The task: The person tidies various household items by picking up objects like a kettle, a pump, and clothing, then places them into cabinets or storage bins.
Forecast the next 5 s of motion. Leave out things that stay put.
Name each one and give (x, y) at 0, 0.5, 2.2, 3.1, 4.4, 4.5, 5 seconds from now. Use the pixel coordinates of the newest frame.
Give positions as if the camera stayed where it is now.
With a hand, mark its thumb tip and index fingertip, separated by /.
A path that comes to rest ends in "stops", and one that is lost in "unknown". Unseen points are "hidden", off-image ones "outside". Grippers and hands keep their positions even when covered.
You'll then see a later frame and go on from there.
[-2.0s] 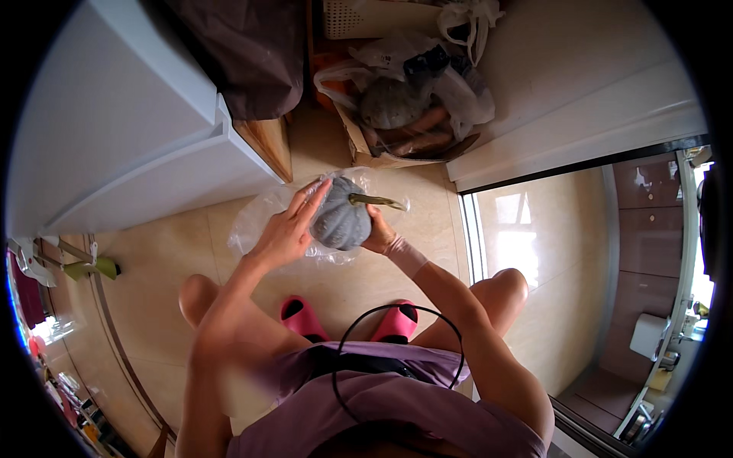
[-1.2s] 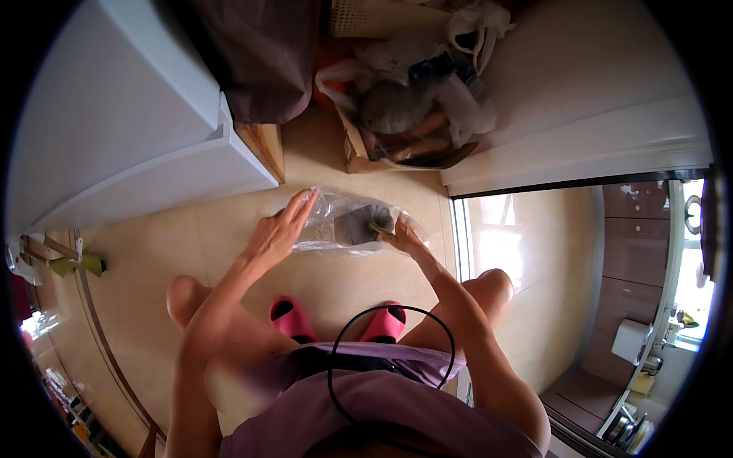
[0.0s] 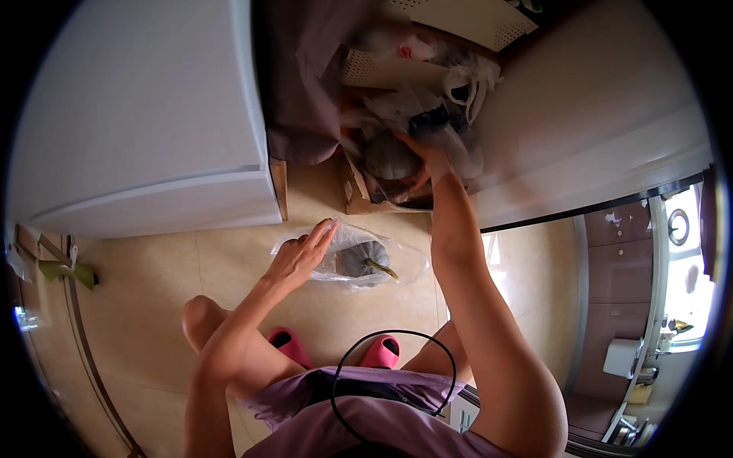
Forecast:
gray pumpkin with long stem: (363, 260) (363, 260) (363, 260) (337, 254) (332, 217) (331, 218) (363, 224)
round gray pumpkin: (391, 156) (401, 172) (316, 257) (311, 221) (314, 181) (313, 179) hidden
clear plastic bag: (347, 255) (353, 259) (342, 260) (321, 242) (323, 205) (322, 204) (357, 223)
left hand: (309, 252)/(332, 222) (309, 251)/(320, 213) (278, 254)/(284, 236) (303, 197)/(308, 176) (312, 144)/(317, 134) (309, 145)/(313, 138) (348, 198)/(342, 198)
right hand: (393, 135)/(415, 154) (425, 165)/(421, 164) (391, 252)/(382, 247) (331, 272)/(330, 261) (319, 240)/(342, 223) (322, 242)/(346, 223) (494, 293)/(492, 286)

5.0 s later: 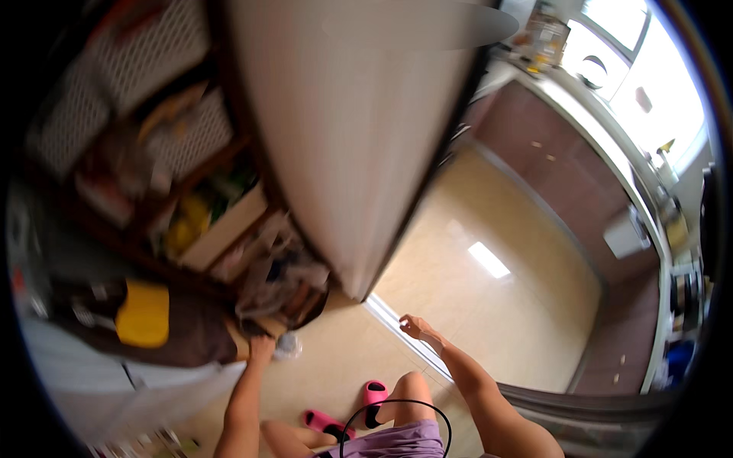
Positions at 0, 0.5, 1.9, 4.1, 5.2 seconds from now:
left hand: (270, 342)/(269, 342) (315, 360)/(314, 357) (618, 192)/(616, 190) (637, 206)/(636, 209) (632, 207)/(625, 206)
right hand: (399, 328)/(399, 321) (536, 294)/(532, 298) (671, 210)/(664, 213) (641, 207)/(639, 203) (646, 220)/(640, 217)

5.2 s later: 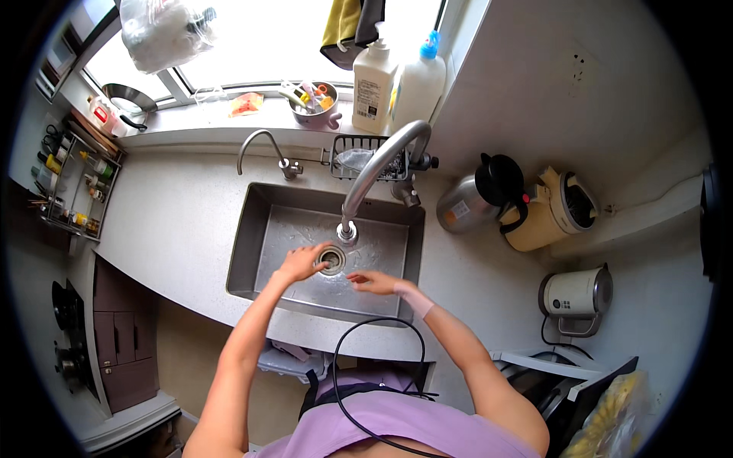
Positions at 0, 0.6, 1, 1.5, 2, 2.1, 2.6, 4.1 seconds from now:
steel thermos jug with black lid: (478, 196) (478, 196) (457, 183) (479, 184) (450, 185) (450, 185) hidden hidden
left hand: (286, 266)/(285, 255) (249, 275)/(256, 261) (251, 325)/(250, 310) (285, 316)/(285, 298) (272, 294)/(266, 275) (251, 335)/(243, 316) outside outside
right hand: (328, 290)/(319, 278) (320, 280)/(310, 271) (404, 199)/(449, 211) (419, 207)/(434, 199) (320, 280)/(317, 274) (319, 275)/(322, 275) (258, 373)/(274, 376) outside

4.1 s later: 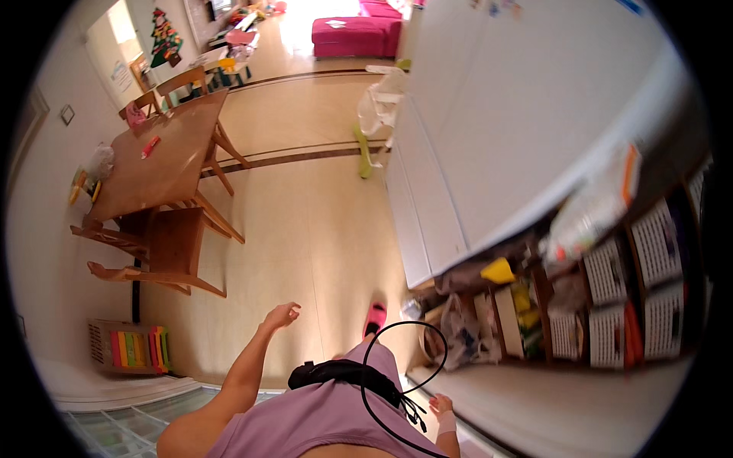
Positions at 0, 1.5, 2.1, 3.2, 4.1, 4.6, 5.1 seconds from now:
child's chair with yellow backrest: (233, 71) (233, 71) (233, 71) (233, 70) (228, 58) stops
white patterned garment: hidden (199, 60) (199, 60) (199, 60) (199, 42) (212, 24) (216, 14)
left hand: (297, 315)/(298, 308) (259, 107)/(259, 110) (243, 62)/(243, 64) (232, 61)/(231, 63) (229, 48)/(224, 49) (207, 27)/(205, 30) (217, 8)/(213, 10)
right hand: (432, 392)/(432, 394) (357, 81)/(356, 83) (339, 52)/(341, 56) (254, 34)/(255, 36) (200, 43)/(197, 45) (209, 21)/(205, 22) (216, 27)/(212, 27)

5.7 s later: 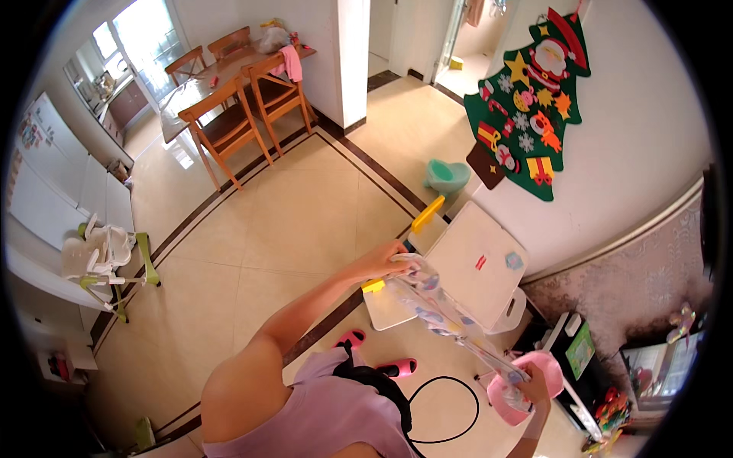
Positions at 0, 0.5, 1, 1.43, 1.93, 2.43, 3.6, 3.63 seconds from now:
white patterned garment: (452, 321) (471, 371) (314, 191) (221, 167) (196, 146) (186, 117) (181, 151) (180, 155)
pink garment: (291, 63) (291, 63) (291, 63) (291, 63) (289, 74) (227, 50) (190, 150) (189, 152)
small pink box: (214, 82) (214, 82) (214, 82) (214, 82) (214, 82) (214, 82) (145, 125) (141, 130)
left hand: (412, 264)/(409, 260) (428, 280)/(435, 286) (301, 197)/(293, 169) (201, 159)/(213, 154) (173, 153)/(182, 148) (176, 120)/(184, 116) (170, 168)/(170, 173) (172, 169)/(172, 174)
right hand: (514, 383)/(520, 373) (535, 372)/(535, 366) (303, 180)/(299, 167) (289, 74)/(290, 73) (286, 63)/(288, 58) (224, 54)/(223, 58) (159, 122)/(153, 125) (157, 127)/(150, 132)

